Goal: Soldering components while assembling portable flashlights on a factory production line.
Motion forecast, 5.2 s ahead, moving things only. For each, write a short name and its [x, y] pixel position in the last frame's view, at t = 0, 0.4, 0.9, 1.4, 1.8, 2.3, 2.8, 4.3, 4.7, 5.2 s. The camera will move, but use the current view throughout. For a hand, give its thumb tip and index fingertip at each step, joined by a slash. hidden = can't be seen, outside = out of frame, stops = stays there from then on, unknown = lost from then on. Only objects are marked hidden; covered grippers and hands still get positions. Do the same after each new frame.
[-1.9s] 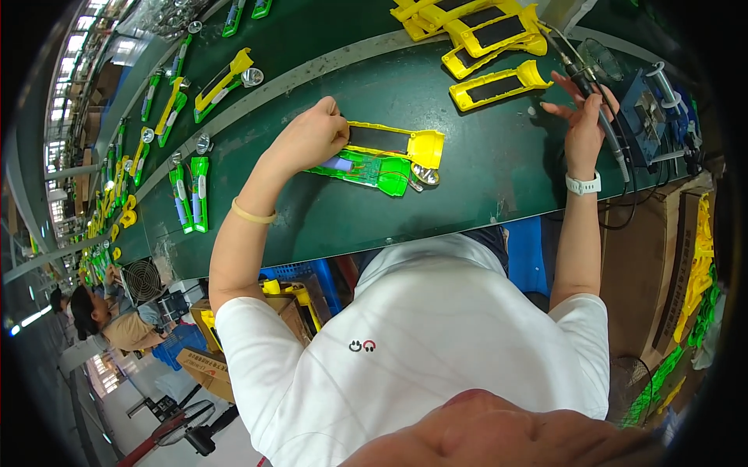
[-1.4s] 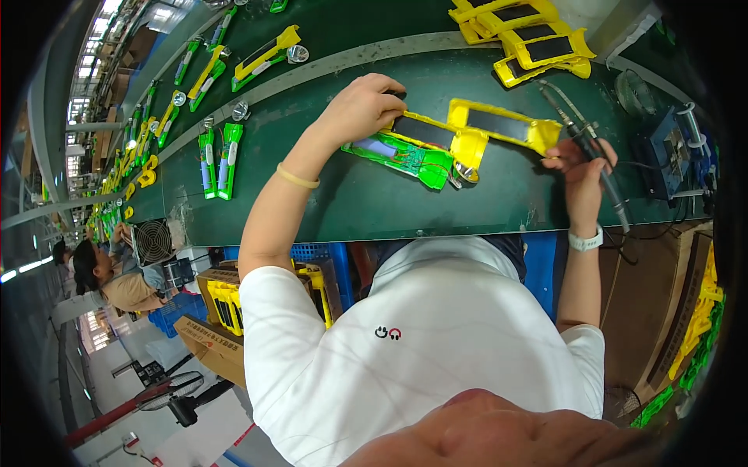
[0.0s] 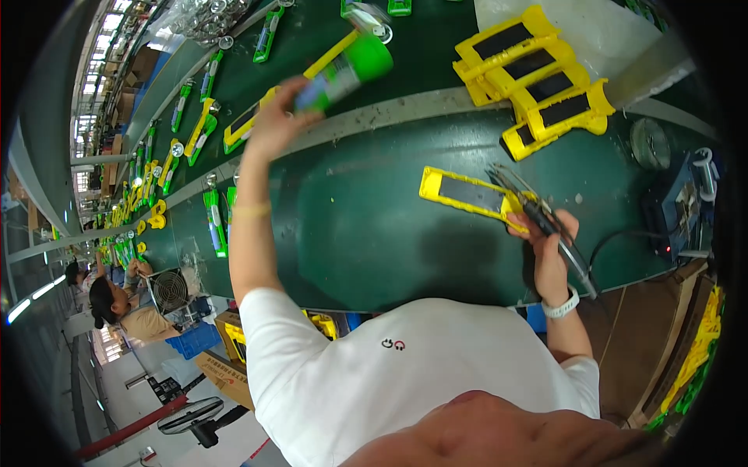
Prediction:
soldering iron with solder feed tube: [552, 230] [577, 217] [564, 258] [550, 265] [553, 263] [562, 259] [562, 268] [584, 265] [607, 233] [579, 229]
yellow solar panel shell: [472, 196] [448, 201] [448, 201] [448, 201] [448, 201] [448, 201] [448, 201] [462, 202] [463, 207] [472, 210]
green flashlight body with battery: [344, 76] [442, 231] [442, 231] [442, 231] [442, 231] [442, 231] [442, 231] [442, 231] [442, 231] [440, 239]
left hand: [322, 121]/[313, 89] [372, 240]/[365, 202] [447, 258]/[449, 254] [437, 248]/[440, 244] [438, 247]/[441, 243] [440, 248]/[444, 244] [421, 256]/[412, 244] [459, 240]/[461, 232] [471, 219]/[468, 209] [474, 223]/[474, 219]
right hand: [554, 236]/[549, 212] [581, 217]/[569, 197] [555, 248]/[561, 239] [522, 258]/[536, 248] [523, 258]/[536, 248] [542, 252]/[553, 241] [548, 262]/[558, 250] [577, 254]/[581, 245] [601, 219]/[604, 212] [562, 217]/[569, 206]

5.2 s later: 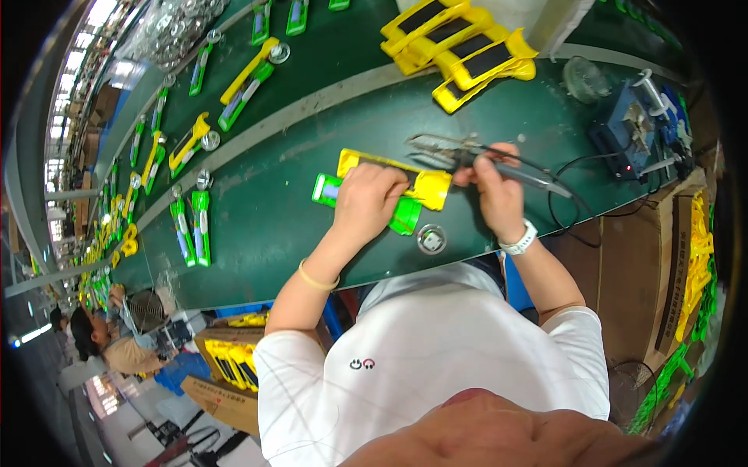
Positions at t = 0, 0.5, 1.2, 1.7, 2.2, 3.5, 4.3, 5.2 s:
soldering iron with solder feed tube: [503, 170] [506, 193] [502, 176] [507, 176] [505, 171] [470, 183] [571, 46] [554, 167]
yellow solar panel shell: [395, 176] [397, 180] [400, 179] [408, 184] [411, 179] [400, 177] [422, 184] [346, 83]
green flashlight body with battery: [366, 203] [382, 205] [382, 205] [382, 205] [382, 205] [382, 205] [382, 205] [342, 101]
yellow solar panel shell: [487, 60] [487, 60] [487, 60] [487, 60] [487, 60] [487, 60] [505, 72] [487, 129]
left hand: [400, 188]/[399, 184] [404, 192]/[404, 187] [407, 187]/[405, 185] [418, 191]/[412, 183] [401, 199]/[393, 182] [370, 177]/[371, 174] [371, 181]/[373, 176] [324, 120]/[310, 96]
right hand: [481, 163]/[488, 153] [481, 193]/[495, 183] [482, 172]/[490, 160] [483, 169]/[488, 159] [491, 163]/[501, 154] [449, 182]/[462, 172] [561, 36]/[555, 25] [565, 170]/[550, 151]

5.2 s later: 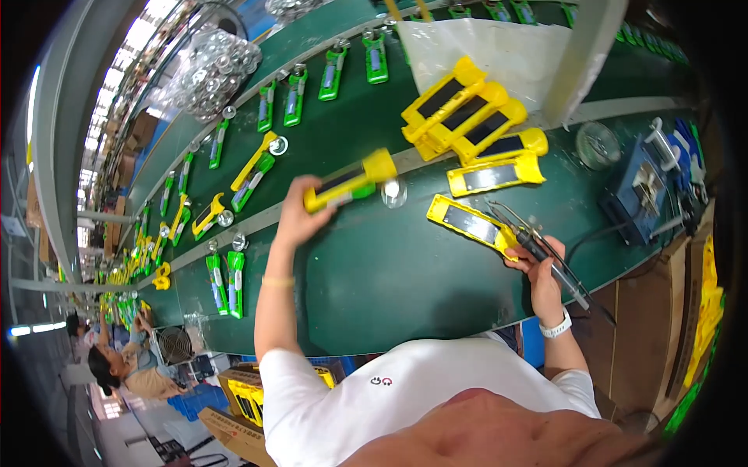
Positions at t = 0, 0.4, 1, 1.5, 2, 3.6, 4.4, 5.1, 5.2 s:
soldering iron with solder feed tube: [540, 253] [542, 260] [512, 229] [537, 254] [511, 267] [510, 275] [520, 273] [527, 266] [531, 250]
yellow solar panel shell: [348, 181] [317, 152] stops
green flashlight body with battery: [346, 196] [309, 171] stops
yellow solar panel shell: [475, 226] [468, 221] [424, 241] stops
green flashlight body with battery: [294, 97] [289, 100] [407, 269] [415, 263] stops
left hand: [332, 208]/[319, 186] [301, 107]/[284, 105] [386, 279]/[388, 250] [392, 281]/[389, 263] [414, 274]/[413, 269] [414, 275]/[413, 270] [410, 280]/[420, 274] stops
right hand: [549, 259]/[539, 236] [546, 267]/[539, 243] [516, 227]/[499, 215] [541, 252]/[537, 240] [494, 266]/[505, 255] [488, 275]/[501, 262] [500, 270]/[514, 259] [509, 264]/[515, 251] [522, 251]/[525, 237]

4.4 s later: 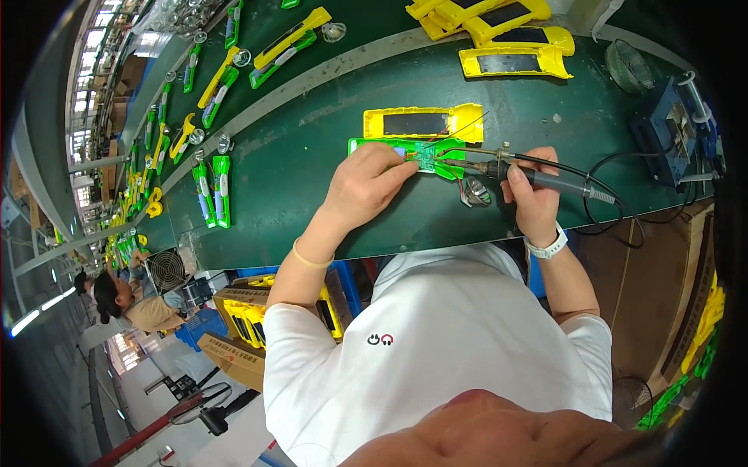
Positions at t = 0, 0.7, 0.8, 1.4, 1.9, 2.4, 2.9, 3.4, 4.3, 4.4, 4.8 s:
soldering iron with solder feed tube: [532, 177] [540, 171] [546, 153] [543, 104] [536, 130] [515, 141] [498, 108] [531, 138] [486, 151] [484, 152] [522, 152]
yellow solar panel shell: [422, 123] [422, 123] [422, 123] [422, 123] [398, 136] [402, 134] [399, 138] [432, 148] [414, 144] [413, 144] [430, 144]
green flashlight body with battery: [409, 155] [409, 155] [409, 155] [409, 155] [383, 167] [385, 174] stops
left hand: [400, 174]/[412, 165] [399, 173]/[417, 166] [402, 174]/[417, 166] [443, 142]/[439, 129] [413, 142]/[411, 139] [415, 142]/[415, 139] [413, 139]/[412, 137] [440, 154]/[433, 152] [389, 144]/[391, 141] stops
right hand: [508, 170]/[524, 160] [519, 164]/[527, 151] [536, 151]/[538, 137] [543, 92]/[518, 85] [518, 121]/[523, 114] [485, 144]/[498, 132] [481, 106]/[483, 93] [515, 129]/[516, 116] [458, 153]/[470, 146] [458, 154]/[470, 146] [499, 139]/[508, 133]

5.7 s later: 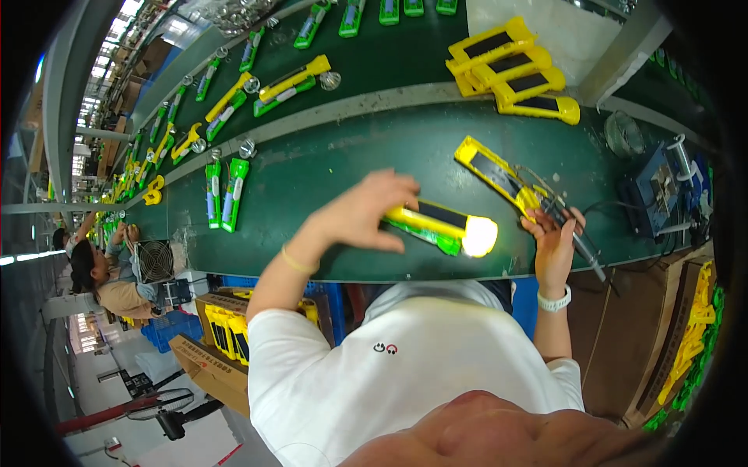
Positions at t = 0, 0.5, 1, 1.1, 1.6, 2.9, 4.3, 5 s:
soldering iron with solder feed tube: [563, 224] [557, 222] [552, 222] [553, 223] [565, 192] [525, 242] [532, 250] [539, 251]
yellow solar panel shell: [436, 219] [395, 35] [368, 63] stops
green flashlight body with battery: [423, 233] [391, 51] [369, 71] stops
yellow solar panel shell: [498, 176] [495, 177] [487, 173] [488, 172] [454, 174] stops
green flashlight body with battery: [352, 18] [352, 18] [343, 14] [358, 30] [435, 205] stops
left hand: [403, 236]/[412, 206] [385, 80]/[380, 58] [349, 34]/[328, 24] [353, 63]/[337, 43] [370, 216]/[345, 183] [429, 219]/[431, 211] [425, 220]/[443, 213] [428, 221]/[442, 212]
right hand: [573, 221]/[564, 206] [563, 223]/[559, 206] [553, 227]/[552, 210] [554, 224]/[551, 208] [571, 191]/[562, 179] [500, 236]/[514, 230] [515, 242]/[527, 237] [530, 242]/[535, 234]

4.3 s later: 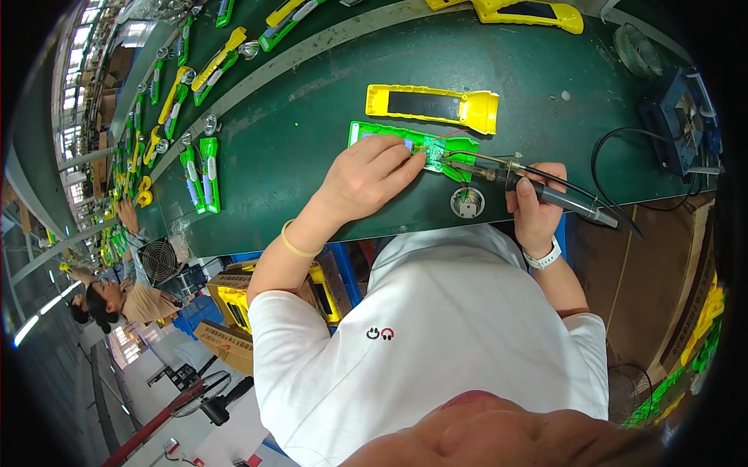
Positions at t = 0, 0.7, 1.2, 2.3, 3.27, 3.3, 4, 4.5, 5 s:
soldering iron with solder feed tube: [540, 191] [549, 193] [582, 159] [544, 192] [594, 159] [591, 150] [579, 147] [579, 156] [564, 161]
left hand: [401, 167]/[421, 156] [405, 167]/[419, 155] [435, 160]/[446, 136] [411, 166]/[428, 156] [481, 162]/[491, 144] [480, 153]/[487, 138] [450, 133]/[451, 127] [448, 127]/[447, 122] [447, 131]/[452, 126]
right hand: [517, 182]/[532, 174] [537, 182]/[542, 170] [595, 159]/[585, 142] [517, 182]/[534, 174] [599, 152]/[596, 137] [596, 145]/[594, 130] [562, 135]/[569, 127] [564, 142]/[574, 138] [533, 151]/[547, 144]

